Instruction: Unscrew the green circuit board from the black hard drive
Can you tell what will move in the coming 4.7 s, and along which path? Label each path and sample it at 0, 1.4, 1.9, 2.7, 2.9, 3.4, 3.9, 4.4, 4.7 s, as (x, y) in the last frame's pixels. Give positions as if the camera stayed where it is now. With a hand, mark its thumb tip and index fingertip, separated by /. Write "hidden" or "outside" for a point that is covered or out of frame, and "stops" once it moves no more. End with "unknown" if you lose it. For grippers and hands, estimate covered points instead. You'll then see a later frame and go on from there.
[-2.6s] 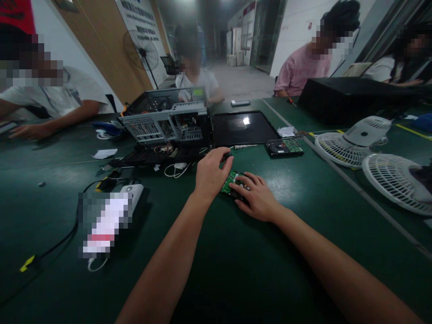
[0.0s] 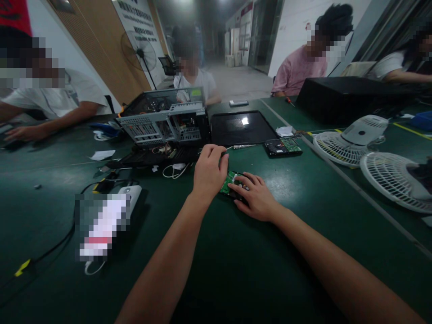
left hand: (225, 156)/(228, 151) (228, 157)/(224, 157) (223, 158)/(226, 152) (225, 157)/(229, 153) (225, 157)/(229, 153) (227, 158)/(231, 153) (231, 159)/(232, 153) (232, 160)/(233, 153) (234, 163)/(235, 159)

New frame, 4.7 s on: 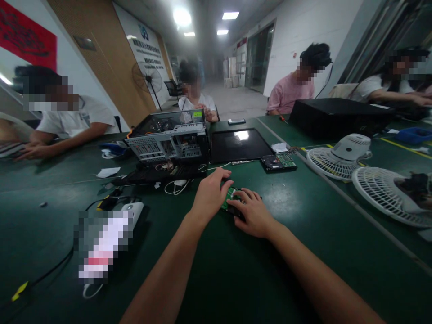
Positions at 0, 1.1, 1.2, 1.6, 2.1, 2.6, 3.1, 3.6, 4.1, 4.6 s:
small dark-handled screwdriver: (223, 184) (215, 181) (215, 182) hidden hidden hidden hidden hidden (214, 180) (215, 182)
left hand: (231, 181)/(231, 177) (222, 180)/(223, 179) (223, 181)/(223, 180) (222, 181)/(226, 178) (218, 178)/(224, 175) (224, 179)/(224, 177) (222, 178)/(228, 175) (221, 178)/(226, 176) (223, 180)/(221, 176) (222, 179)/(225, 174)

